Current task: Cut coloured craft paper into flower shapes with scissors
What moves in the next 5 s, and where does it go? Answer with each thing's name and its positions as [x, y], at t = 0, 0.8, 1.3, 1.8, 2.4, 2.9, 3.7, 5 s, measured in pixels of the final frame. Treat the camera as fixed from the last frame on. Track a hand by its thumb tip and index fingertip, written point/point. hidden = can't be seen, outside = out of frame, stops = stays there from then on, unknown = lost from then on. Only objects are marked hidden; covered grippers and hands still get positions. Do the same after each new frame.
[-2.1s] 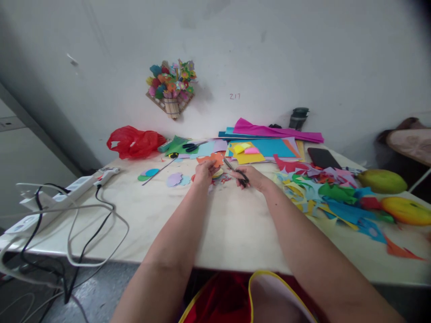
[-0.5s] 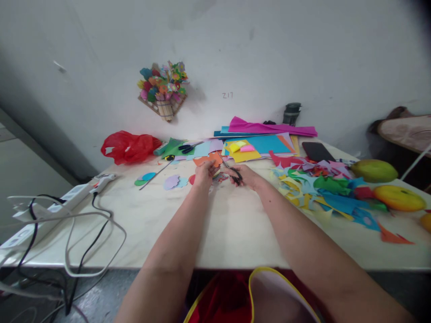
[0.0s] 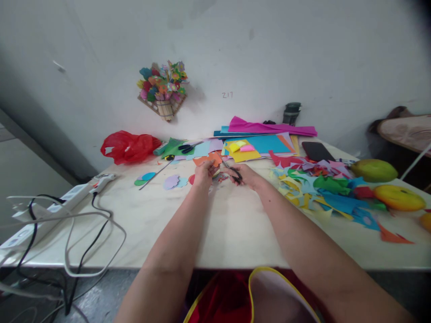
orange paper flower cutout: [215, 159] [214, 159] [213, 158] [208, 159] [209, 163] [212, 170] stops
left hand: [214, 160]/[210, 160] [213, 160]/[209, 160] [212, 159]/[207, 160] [207, 160]/[204, 159] [209, 163]/[206, 163] [212, 168]/[208, 170] stops
right hand: [223, 171]/[228, 175] [222, 171]/[228, 175] [220, 172]/[226, 175] [226, 174]/[233, 178] [228, 184]/[232, 182] [228, 187]/[233, 186] stops

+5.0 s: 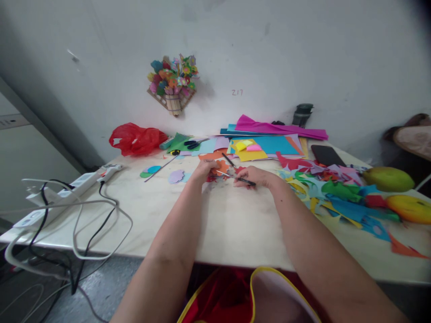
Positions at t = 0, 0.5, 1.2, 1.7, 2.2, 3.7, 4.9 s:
black-handled scissors: [234, 172] [234, 172] [235, 172] [235, 172] [239, 168] [240, 159] hidden
orange paper flower cutout: [221, 167] [221, 167] [221, 166] [218, 164] [214, 161] [233, 169] [230, 162]
left hand: [219, 167]/[215, 168] [219, 167]/[214, 167] [219, 166]/[215, 168] [217, 163]/[213, 166] [213, 161]/[210, 162] [232, 169]/[228, 169] [231, 164]/[227, 164]
right hand: [233, 186]/[236, 186] [233, 186]/[235, 186] [232, 185]/[237, 186] [232, 186]/[236, 185] [233, 175]/[239, 174] [233, 166]/[238, 159] unknown

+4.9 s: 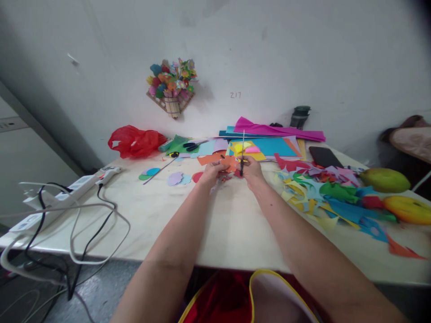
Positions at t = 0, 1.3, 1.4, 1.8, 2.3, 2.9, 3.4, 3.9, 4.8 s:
orange paper flower cutout: [229, 164] [212, 155] [212, 155] [215, 156] stops
left hand: [230, 166]/[226, 166] [211, 158]/[209, 157] [212, 158]/[210, 157] [214, 157]/[212, 157] [218, 157]/[216, 158] stops

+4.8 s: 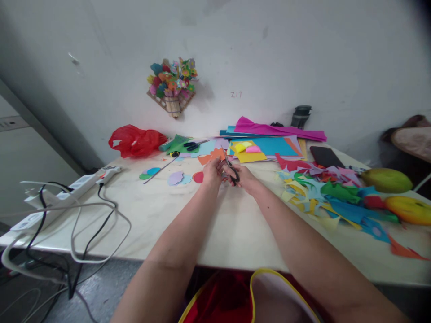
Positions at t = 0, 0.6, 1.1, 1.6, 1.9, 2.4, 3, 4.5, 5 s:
left hand: [219, 157]/[217, 157] [219, 157]/[216, 157] [219, 157]/[216, 158] [219, 158]/[217, 158] [214, 158]/[211, 157] [210, 160]/[208, 158] [214, 163]/[212, 160] stops
right hand: [221, 166]/[227, 173] [220, 168]/[226, 173] [221, 171]/[226, 173] [222, 169]/[227, 174] [224, 171]/[231, 177] [227, 182]/[232, 181] stops

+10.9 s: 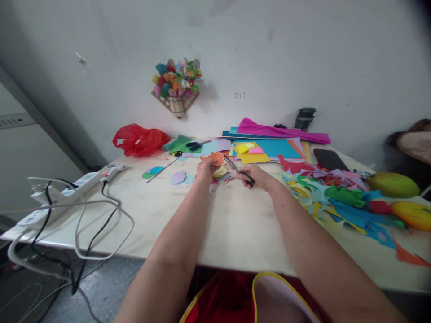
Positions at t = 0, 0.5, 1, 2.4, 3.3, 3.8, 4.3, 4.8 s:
left hand: [215, 159]/[212, 160] [221, 161]/[218, 160] [222, 162]/[220, 159] [221, 160]/[218, 158] [222, 160]/[219, 158] [222, 160]/[218, 158] [222, 160]/[219, 158] [222, 161]/[224, 158]

